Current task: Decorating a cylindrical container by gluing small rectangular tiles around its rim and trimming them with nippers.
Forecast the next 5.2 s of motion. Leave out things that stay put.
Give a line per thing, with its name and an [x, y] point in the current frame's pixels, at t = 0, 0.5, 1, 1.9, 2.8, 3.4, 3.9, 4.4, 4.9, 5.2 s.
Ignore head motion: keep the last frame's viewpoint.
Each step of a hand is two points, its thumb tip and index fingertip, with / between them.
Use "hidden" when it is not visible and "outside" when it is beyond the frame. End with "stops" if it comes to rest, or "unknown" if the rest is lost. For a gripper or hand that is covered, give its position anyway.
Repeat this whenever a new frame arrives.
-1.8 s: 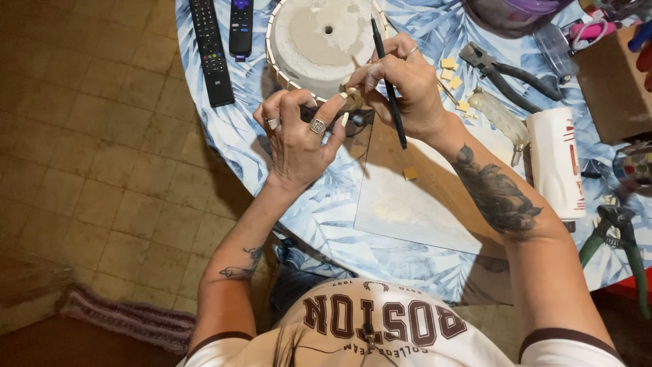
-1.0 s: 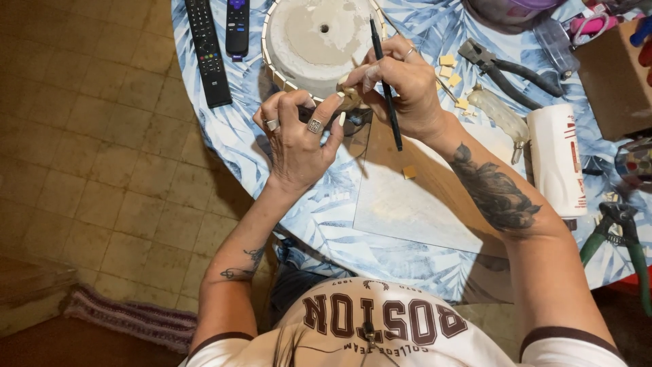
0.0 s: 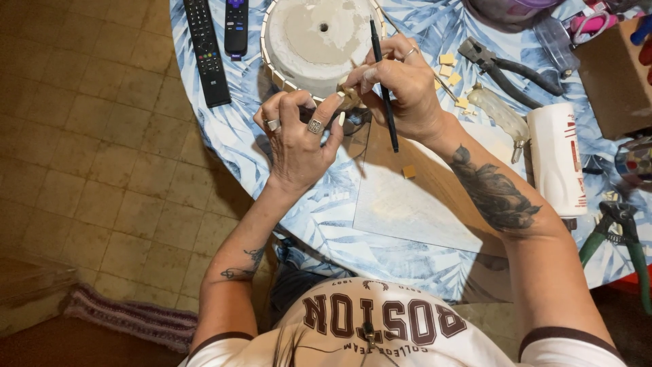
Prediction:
black pen: [384, 86] [384, 86] [385, 86] [410, 110] [396, 116] stops
right hand: [359, 76]/[370, 93] [366, 73]/[371, 94] [366, 75]/[369, 94] [375, 100]/[374, 95] [364, 101]/[367, 97] [365, 102]/[366, 97] stops

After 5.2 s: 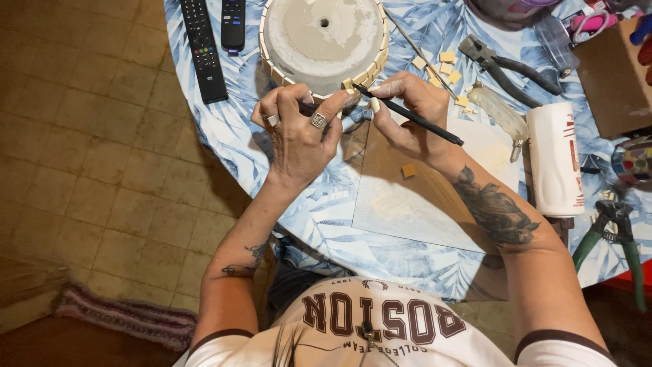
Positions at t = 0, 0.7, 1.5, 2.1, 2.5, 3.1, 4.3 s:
black pen: [407, 114] [385, 106] [445, 112] [502, 170] [520, 172] stops
green-handled tile nippers: [611, 228] [611, 228] [611, 228] [611, 228] [611, 228] [612, 238] [496, 143]
small yellow tile: [351, 92] [351, 95] [395, 121] [431, 143] [469, 142] [463, 140] [463, 126]
left hand: [330, 112]/[347, 95] [326, 113]/[342, 103] [354, 138]/[349, 120] [427, 143]/[426, 159] [464, 144]/[430, 181] [458, 139]/[441, 164] [457, 126]/[436, 154]
right hand: [372, 98]/[374, 92] [355, 88]/[347, 83] [380, 98]/[395, 67] [479, 155]/[480, 159] [570, 175]/[566, 171] [583, 268]/outside [533, 167]/[520, 133]

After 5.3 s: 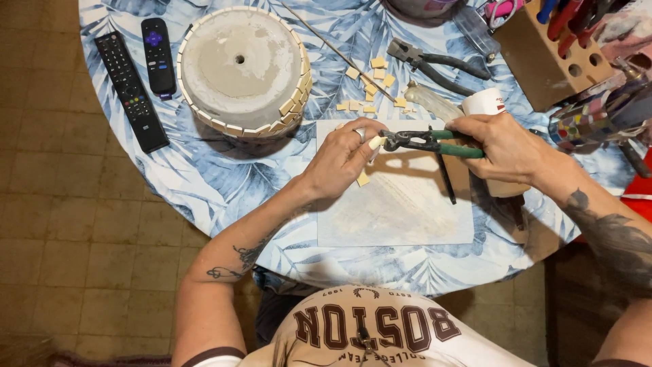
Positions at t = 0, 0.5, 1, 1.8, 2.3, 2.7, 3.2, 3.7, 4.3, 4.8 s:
green-handled tile nippers: [430, 141] [429, 139] [427, 137] [543, 169] [561, 191] [559, 198] stops
small yellow tile: [383, 140] [382, 137] [380, 136] [380, 133] [384, 145] [373, 146] [361, 142] [368, 141] [386, 154] [392, 160]
small yellow tile: [363, 179] [363, 179] [363, 179] [363, 179] [363, 179] [363, 179] [361, 172] [371, 143] [385, 105] [385, 105]
left hand: [377, 140]/[369, 167] [375, 139]/[375, 150] [372, 135]/[362, 159] [378, 134]/[368, 157] [378, 146]/[387, 158] [373, 149]/[384, 154] [355, 145]/[367, 149] [365, 144]/[378, 144] [376, 152]/[393, 162] [390, 163]/[386, 175]
right hand: [455, 147]/[450, 137] [449, 145]/[452, 140] [448, 143]/[457, 143] [525, 192]/[558, 160] [553, 190]/[579, 182] [384, 188]/[378, 170] [369, 176]/[372, 173] [394, 114]/[388, 110] [387, 158]/[392, 152] [396, 165]/[392, 160]

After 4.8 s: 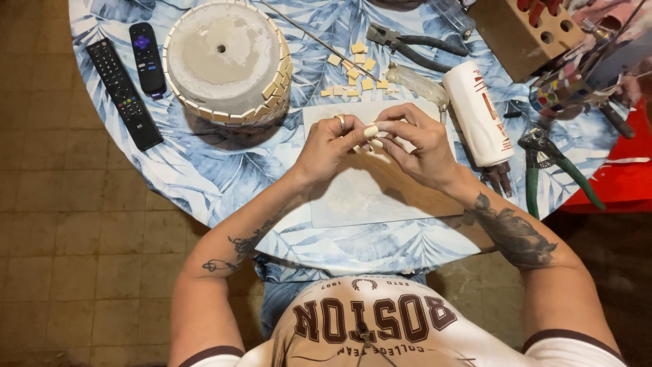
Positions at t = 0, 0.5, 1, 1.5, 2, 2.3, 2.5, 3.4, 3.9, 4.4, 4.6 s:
green-handled tile nippers: [545, 157] [545, 157] [545, 161] [512, 148] [417, 140] [415, 140] [415, 139] [410, 141] [410, 142] [410, 143] [411, 135]
small yellow tile: [375, 129] [372, 136] [369, 127] [375, 128] [368, 127] [366, 129] [365, 129] [362, 131] [362, 131] [362, 130] [358, 127]
left hand: [373, 132]/[371, 146] [372, 139]/[367, 152] [367, 126]/[361, 143] [370, 129]/[366, 146] [359, 127]/[363, 142] [357, 126]/[361, 142] stops
right hand: [379, 134]/[373, 127] [446, 145]/[458, 117] [528, 193]/[575, 176] [511, 170]/[512, 128] [436, 154]/[428, 133] [433, 156]/[425, 133] [434, 155]/[424, 133] [428, 154]/[421, 136] stops

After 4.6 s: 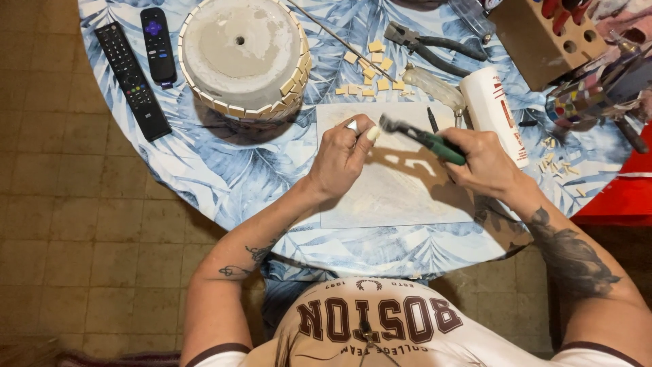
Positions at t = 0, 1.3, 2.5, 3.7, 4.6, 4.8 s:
green-handled tile nippers: [426, 140] [414, 122] [427, 151] [427, 151] [505, 136] [588, 144]
small yellow tile: [377, 131] [382, 139] [386, 140] stops
left hand: [374, 128]/[374, 148] [379, 139]/[382, 157] [382, 136]/[374, 151] [376, 138]/[379, 152] [382, 144]/[369, 161] [384, 141]/[372, 158]
right hand: [442, 160]/[436, 146] [396, 149]/[400, 128] [458, 166]/[437, 141] [444, 166]/[439, 152] [506, 156]/[504, 129] [559, 165]/[594, 166]

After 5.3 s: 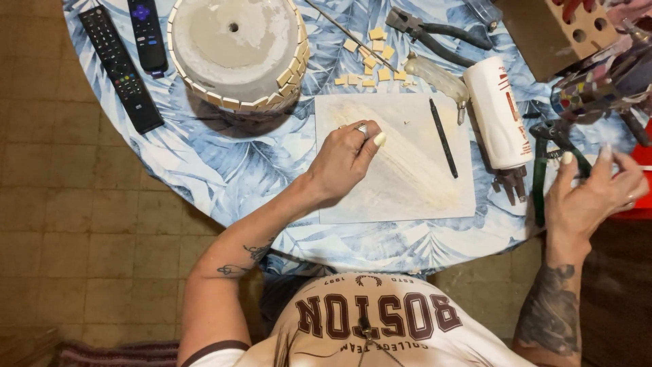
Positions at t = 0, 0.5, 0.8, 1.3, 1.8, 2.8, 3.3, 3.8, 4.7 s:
black pen: [443, 139] [441, 137] [440, 136] [438, 135] hidden hidden [488, 117] stops
white glue bottle: [498, 113] [498, 113] [498, 113] [498, 113] [516, 103] [515, 110] stops
small yellow tile: [383, 137] [375, 136] [373, 136] [374, 137] [377, 140] [378, 141] [382, 146] [398, 161] hidden
left hand: [380, 135]/[363, 154] [369, 134]/[368, 152] [369, 134]/[367, 151] [370, 137]/[357, 154] [374, 141]/[362, 159] [375, 139]/[379, 156] [372, 141]/[377, 153] [388, 183]/[380, 158] [387, 237]/[383, 189]
right hand: [572, 152]/[603, 147] [411, 126]/[410, 120] [409, 124]/[408, 116] [429, 113]/[446, 109] [495, 118]/[513, 109] [466, 105]/[481, 92] [386, 143]/[390, 163] [400, 159]/[409, 170] [428, 198]/[436, 194]

